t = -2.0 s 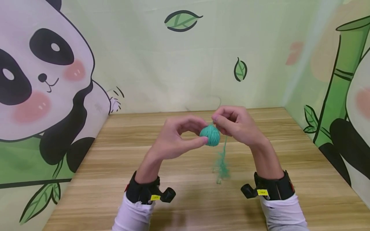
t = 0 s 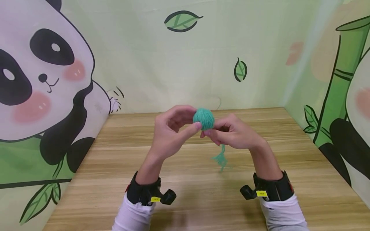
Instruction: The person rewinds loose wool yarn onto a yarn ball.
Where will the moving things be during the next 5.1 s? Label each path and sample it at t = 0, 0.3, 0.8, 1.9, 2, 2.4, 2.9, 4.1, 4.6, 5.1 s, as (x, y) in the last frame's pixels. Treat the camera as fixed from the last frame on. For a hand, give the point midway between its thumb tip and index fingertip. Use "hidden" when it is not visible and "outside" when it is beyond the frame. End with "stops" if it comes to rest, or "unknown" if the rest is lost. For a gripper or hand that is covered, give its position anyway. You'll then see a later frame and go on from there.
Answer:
teal yarn ball: (204, 119) (206, 126) (212, 141) (206, 126) (205, 124) (202, 118) (201, 116) (211, 136) (210, 135) (204, 124)
left hand: (196, 118) (199, 124) (205, 138) (201, 125) (200, 123) (197, 118) (194, 116) (203, 133) (204, 132) (200, 123)
right hand: (202, 135) (205, 135) (211, 125) (215, 120) (214, 121) (205, 130) (203, 136) (209, 124) stops

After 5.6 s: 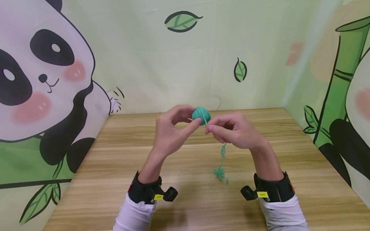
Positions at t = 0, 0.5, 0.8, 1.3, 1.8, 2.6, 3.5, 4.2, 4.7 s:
teal yarn ball: (201, 116) (202, 117) (203, 119) (210, 134) (210, 135) (207, 129) (201, 114) (200, 114) (203, 119)
left hand: (195, 116) (194, 117) (195, 118) (202, 132) (203, 133) (201, 127) (194, 115) (192, 114) (195, 118)
right hand: (205, 130) (203, 135) (201, 136) (206, 130) (211, 123) (212, 123) (206, 130) (203, 135) (204, 131)

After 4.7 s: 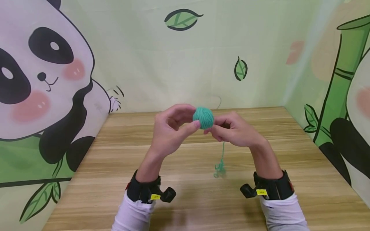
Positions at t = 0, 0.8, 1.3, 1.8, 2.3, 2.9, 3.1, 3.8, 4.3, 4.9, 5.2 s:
teal yarn ball: (204, 118) (212, 133) (211, 135) (204, 122) (202, 113) (205, 117) (207, 122) (212, 134) (210, 131) (204, 120) (203, 116)
left hand: (195, 117) (203, 131) (205, 133) (199, 121) (195, 114) (196, 117) (198, 121) (203, 132) (203, 130) (199, 120) (196, 117)
right hand: (204, 130) (209, 124) (212, 121) (211, 123) (205, 129) (202, 131) (206, 129) (208, 123) (212, 119) (208, 123) (205, 126)

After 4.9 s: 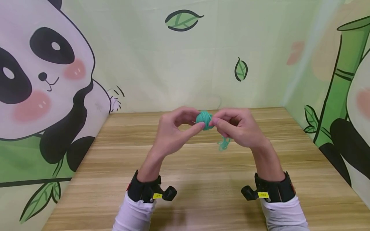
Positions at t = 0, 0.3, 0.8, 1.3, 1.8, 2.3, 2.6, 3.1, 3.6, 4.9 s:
teal yarn ball: (205, 120) (203, 116) (203, 115) (208, 125) (211, 133) (211, 132) (209, 128) (205, 121) (200, 113) (209, 127)
left hand: (199, 120) (197, 117) (195, 115) (199, 123) (202, 131) (203, 131) (202, 127) (200, 121) (193, 114) (200, 126)
right hand: (209, 123) (205, 127) (202, 132) (206, 130) (205, 126) (212, 120) (212, 120) (209, 123) (205, 130) (204, 127)

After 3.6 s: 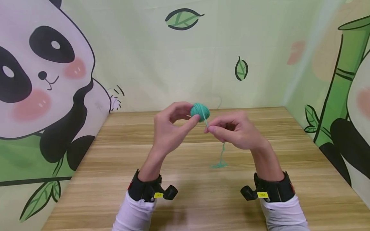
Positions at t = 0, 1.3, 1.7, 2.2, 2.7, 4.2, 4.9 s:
teal yarn ball: (200, 112) (209, 126) (210, 128) (210, 128) (207, 124) (204, 116) (212, 132)
left hand: (194, 113) (200, 125) (200, 128) (203, 127) (201, 123) (196, 116) (202, 131)
right hand: (205, 130) (205, 127) (207, 124) (214, 118) (213, 120) (203, 132) (206, 127)

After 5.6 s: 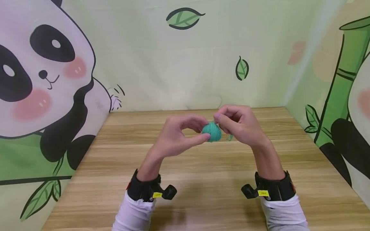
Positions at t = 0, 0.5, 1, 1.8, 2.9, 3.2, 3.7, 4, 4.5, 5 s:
teal yarn ball: (212, 132) (205, 121) (203, 113) (205, 116) (211, 132) (210, 131) (206, 122) (203, 116) (203, 112) (208, 122)
left hand: (205, 131) (201, 121) (196, 114) (196, 116) (202, 130) (203, 130) (200, 121) (198, 116) (195, 113) (199, 121)
right hand: (212, 120) (210, 122) (205, 129) (204, 130) (209, 122) (213, 121) (210, 123) (207, 128) (202, 133) (206, 131)

